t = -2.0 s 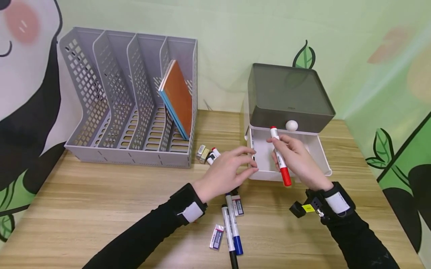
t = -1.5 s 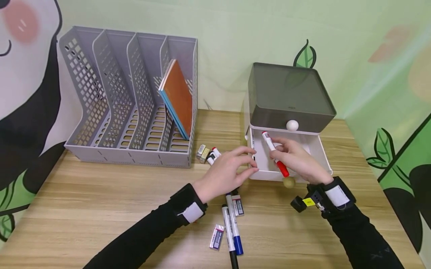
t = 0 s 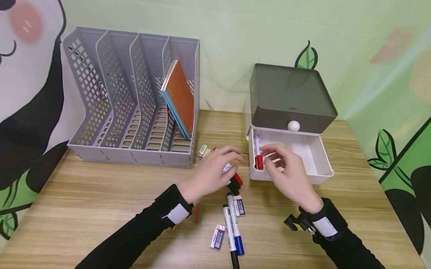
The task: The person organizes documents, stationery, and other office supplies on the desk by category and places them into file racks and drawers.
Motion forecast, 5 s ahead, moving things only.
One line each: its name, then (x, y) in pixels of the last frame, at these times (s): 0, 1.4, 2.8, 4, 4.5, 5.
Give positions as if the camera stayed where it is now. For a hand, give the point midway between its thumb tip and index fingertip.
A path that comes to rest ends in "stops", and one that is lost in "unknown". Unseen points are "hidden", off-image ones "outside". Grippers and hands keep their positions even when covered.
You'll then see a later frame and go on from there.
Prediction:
black-capped white marker: hidden (225, 182) (218, 179) (240, 165) (257, 162) (282, 158)
left hand: (236, 162) (210, 170) (212, 168) (231, 157) (239, 145) (251, 157)
right hand: (257, 154) (231, 181) (235, 176) (234, 168) (249, 164) (266, 150)

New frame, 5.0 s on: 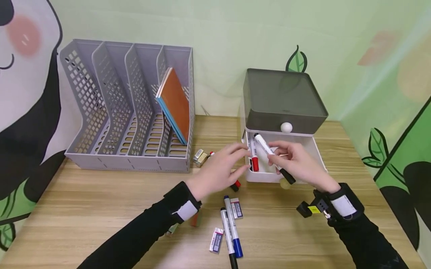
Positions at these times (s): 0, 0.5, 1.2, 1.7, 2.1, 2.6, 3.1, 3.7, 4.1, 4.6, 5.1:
black-capped white marker: (274, 158) (271, 154) (255, 150) stops
black-capped white marker: (234, 187) (234, 187) (234, 187) (234, 187) (234, 187) (234, 187) (217, 167) (219, 170) (217, 175) (216, 182) (213, 180)
left hand: (246, 159) (249, 167) (249, 167) (241, 158) (227, 159) (211, 169) (205, 174) (205, 175) (205, 175) (205, 174) (205, 164)
right hand: (260, 152) (262, 148) (257, 148) (259, 148) (250, 150) (223, 170) (214, 180) (215, 181) (218, 191) (221, 190) (217, 180)

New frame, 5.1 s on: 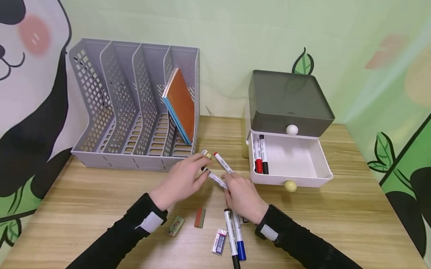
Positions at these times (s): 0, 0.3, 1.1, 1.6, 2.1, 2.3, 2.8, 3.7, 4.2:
black-capped white marker: (218, 181) (223, 176) (229, 174) (261, 159) (279, 158) (279, 155) (270, 154) stops
left hand: (209, 165) (211, 155) (223, 146) (237, 155) (253, 171) (253, 171) (253, 171) (237, 200) (232, 229)
right hand: (221, 181) (221, 177) (224, 172) (252, 154) (269, 153) (270, 151) (266, 150) (261, 166) (247, 194)

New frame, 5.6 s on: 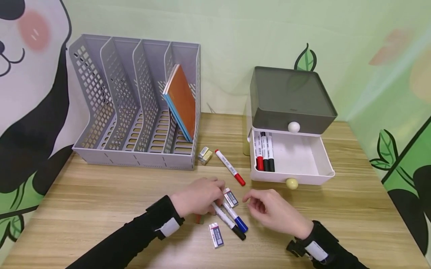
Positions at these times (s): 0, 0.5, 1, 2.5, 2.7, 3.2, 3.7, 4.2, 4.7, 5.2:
black-capped white marker: (228, 221) (228, 204) (241, 191) (286, 156) (284, 156) (286, 153) (276, 152) stops
left hand: (215, 204) (221, 190) (232, 180) (259, 167) (259, 170) (257, 171) (257, 171) (257, 172) (256, 172) (252, 168)
right hand: (241, 200) (238, 193) (234, 185) (271, 150) (272, 152) (276, 150) (272, 151) (269, 154) (268, 155) (270, 152)

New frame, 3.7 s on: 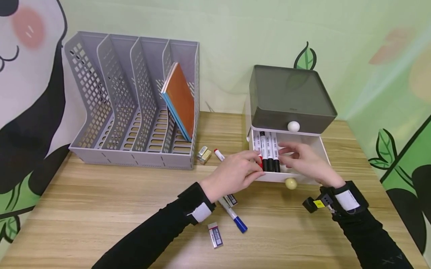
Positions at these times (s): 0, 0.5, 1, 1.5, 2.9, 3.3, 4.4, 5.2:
blue-capped white marker: (231, 212) (231, 212) (231, 212) (231, 212) (227, 211) (228, 211) (241, 200) (252, 190)
left hand: (256, 171) (256, 171) (256, 171) (252, 167) (210, 191) (210, 192) (228, 176) (239, 163)
right hand: (271, 151) (269, 154) (267, 154) (270, 151) (235, 195) (237, 193) (237, 188) (244, 183)

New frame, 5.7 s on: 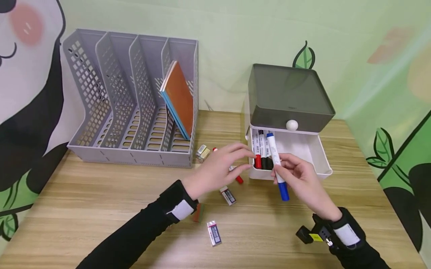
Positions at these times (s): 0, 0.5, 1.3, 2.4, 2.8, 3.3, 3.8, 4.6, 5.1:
blue-capped white marker: (278, 167) (289, 159) (280, 152) stops
red-capped white marker: (234, 173) (234, 173) (234, 173) (234, 173) (234, 173) (230, 168) (232, 175) (225, 187) (225, 189)
left hand: (248, 160) (256, 169) (255, 169) (244, 163) (226, 164) (221, 163) (219, 170) (209, 175) (208, 175)
right hand: (267, 160) (276, 152) (277, 149) (276, 152) (255, 174) (245, 187) (245, 189) (244, 192) (244, 192)

